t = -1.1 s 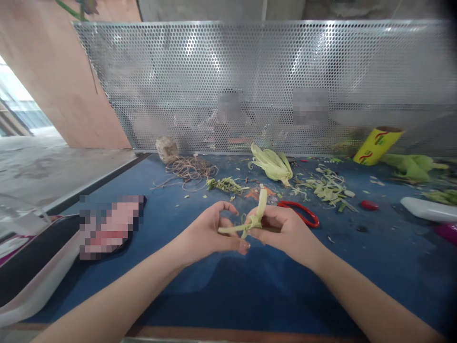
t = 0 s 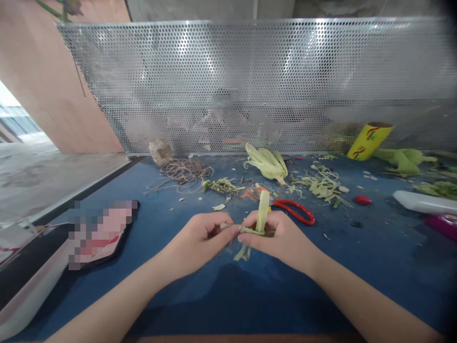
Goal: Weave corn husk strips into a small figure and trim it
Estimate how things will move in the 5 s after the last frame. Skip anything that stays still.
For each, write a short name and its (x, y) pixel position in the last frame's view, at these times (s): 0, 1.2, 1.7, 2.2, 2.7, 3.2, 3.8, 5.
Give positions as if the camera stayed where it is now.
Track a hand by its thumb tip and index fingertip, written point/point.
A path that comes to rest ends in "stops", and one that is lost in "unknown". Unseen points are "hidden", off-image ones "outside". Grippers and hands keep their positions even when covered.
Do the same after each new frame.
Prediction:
woven pale green corn husk strips: (256, 231) (248, 213) (237, 220) (230, 218) (236, 223) (240, 232) (237, 222) (246, 223)
left hand: (241, 226)/(229, 245) (244, 228)/(241, 227) (251, 231)/(249, 218) (241, 225)/(242, 225) (246, 234)/(245, 233) (250, 237)/(246, 251) (233, 215)/(232, 236) (240, 243)/(237, 213)
right hand: (238, 239)/(240, 242) (241, 231)/(240, 217) (246, 234)/(229, 220) (250, 228)/(241, 203) (250, 227)/(243, 217) (256, 214)/(249, 219) (243, 226)/(233, 223) (240, 230)/(239, 228)

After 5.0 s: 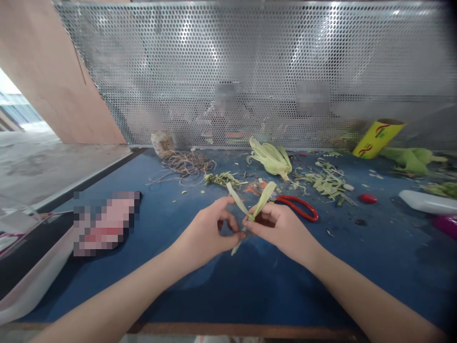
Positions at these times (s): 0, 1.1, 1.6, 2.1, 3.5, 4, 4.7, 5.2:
left hand: (243, 236)/(241, 207) (224, 218)/(220, 208) unknown
right hand: (245, 224)/(243, 221) (244, 222)/(246, 220) (246, 217)/(247, 218) (246, 215)/(248, 215) (249, 211)/(242, 211) (253, 209)/(246, 212) (242, 220)/(239, 220) (246, 208)/(247, 214)

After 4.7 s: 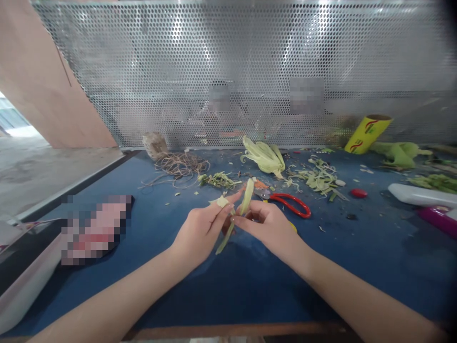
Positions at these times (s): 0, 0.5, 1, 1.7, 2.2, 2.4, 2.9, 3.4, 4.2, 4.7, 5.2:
left hand: (230, 207)/(239, 221) (241, 217)/(232, 186) (240, 227)/(232, 193) (238, 216)/(237, 215) (236, 216)/(232, 222) (234, 215)/(230, 217) (235, 215)/(232, 216) (237, 206)/(236, 219) (238, 211)/(228, 210) (242, 224)/(235, 208) (244, 215)/(244, 220)
right hand: (233, 221)/(231, 221) (237, 209)/(239, 214) (238, 213)/(242, 215) (239, 222)/(243, 213) (238, 227)/(247, 230) (240, 227)/(249, 230) (241, 226)/(250, 229) (234, 219)/(232, 217) (238, 213)/(241, 216) (241, 206)/(239, 213) (240, 208)/(234, 208)

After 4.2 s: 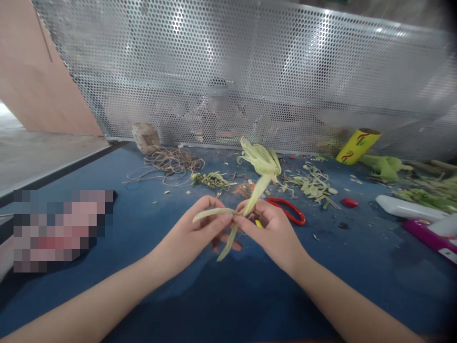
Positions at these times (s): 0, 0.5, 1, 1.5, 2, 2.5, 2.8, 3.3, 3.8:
woven pale green corn husk strips: (239, 215) (237, 217) (232, 214) (237, 216) (233, 216) (230, 212) (229, 212) (228, 219) (225, 219)
left hand: (236, 217)/(224, 215) (240, 232)/(232, 213) (242, 222)/(241, 227) (242, 222)/(245, 228) (230, 216)/(232, 221) (226, 209)/(230, 217) (227, 207)/(233, 224) (232, 213)/(236, 226) (232, 216)/(235, 217)
right hand: (235, 219)/(237, 222) (238, 211)/(235, 218) (237, 214)/(231, 213) (240, 214)/(235, 215) (237, 214)/(236, 210) (238, 217)/(232, 209) (245, 219)/(232, 210) (241, 229)/(226, 222) (249, 220)/(232, 217)

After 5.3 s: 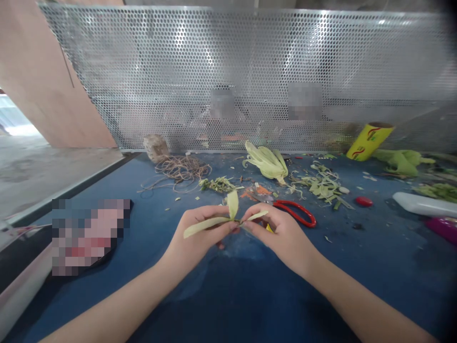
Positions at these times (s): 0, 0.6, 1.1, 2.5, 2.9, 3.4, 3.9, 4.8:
woven pale green corn husk strips: (235, 222) (237, 223) (232, 223) (237, 232) (238, 226) (237, 228) (237, 237) (244, 235)
left hand: (240, 225)/(242, 219) (241, 221)/(233, 203) (240, 227)/(235, 215) (244, 236)/(240, 223) (243, 228)/(242, 220) (243, 233)/(240, 228) (243, 248)/(243, 243) (250, 238)/(248, 239)
right hand: (247, 223)/(243, 223) (242, 227)/(248, 227) (250, 233)/(237, 218) (248, 245)/(235, 247) (244, 219)/(245, 222) (247, 222)/(243, 213) (249, 246)/(242, 251) (245, 232)/(248, 233)

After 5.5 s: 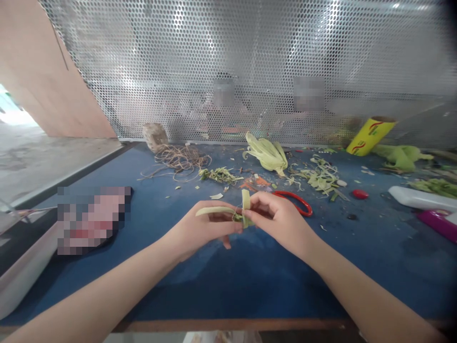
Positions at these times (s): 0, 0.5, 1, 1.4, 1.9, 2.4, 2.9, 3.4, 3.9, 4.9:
woven pale green corn husk strips: (243, 219) (241, 220) (239, 219) (240, 222) (235, 227) (243, 231) (245, 240) stops
left hand: (247, 227)/(247, 219) (243, 222)/(239, 225) (242, 221)/(233, 225) (242, 225)/(235, 227) (245, 237)/(239, 237) (251, 234)/(247, 243) (249, 245)/(251, 249) (245, 241)/(255, 245) (242, 238)/(255, 239) (244, 241)/(255, 238)
right hand: (244, 213)/(247, 217) (250, 222)/(246, 208) (255, 224)/(253, 215) (252, 224)/(248, 225) (241, 225)/(235, 229) (249, 223)/(239, 217) (248, 228)/(241, 234) (258, 233)/(241, 236) (255, 240)/(241, 239) (247, 247)/(246, 247)

